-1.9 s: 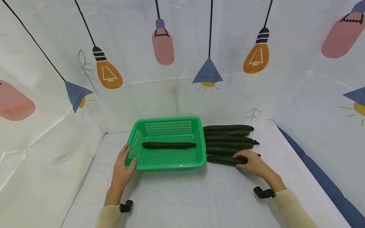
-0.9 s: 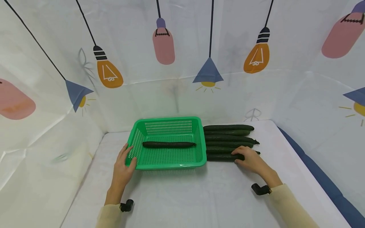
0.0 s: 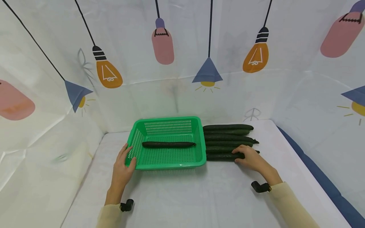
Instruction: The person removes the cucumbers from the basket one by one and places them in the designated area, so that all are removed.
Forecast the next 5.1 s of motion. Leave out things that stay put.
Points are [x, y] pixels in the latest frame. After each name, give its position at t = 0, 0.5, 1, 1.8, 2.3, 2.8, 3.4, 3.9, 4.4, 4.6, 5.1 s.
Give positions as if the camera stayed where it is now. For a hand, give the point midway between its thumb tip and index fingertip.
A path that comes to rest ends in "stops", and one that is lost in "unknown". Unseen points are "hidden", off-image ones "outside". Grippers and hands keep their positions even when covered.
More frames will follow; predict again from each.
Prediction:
right hand: [236, 159] [236, 159] [236, 159] [236, 159] [236, 157] [237, 156] [213, 138] [183, 131] [171, 131] [169, 132] [164, 135]

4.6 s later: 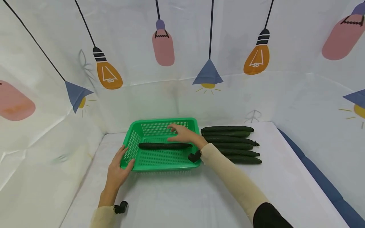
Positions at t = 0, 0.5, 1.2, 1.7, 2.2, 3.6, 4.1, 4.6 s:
dark green cucumber: [165, 146] [165, 146] [165, 145] [165, 147] [164, 145] [168, 134] [187, 145] [208, 152]
right hand: [167, 134] [162, 137] [161, 146] [162, 149] [160, 147] [167, 136] [188, 147] [210, 155]

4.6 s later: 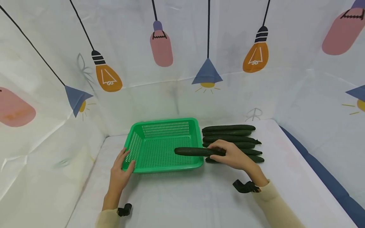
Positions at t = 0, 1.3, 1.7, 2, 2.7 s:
dark green cucumber: [209, 152] [238, 162] [239, 165] [240, 165] hidden
right hand: [211, 155] [244, 166] [240, 168] [241, 168] unknown

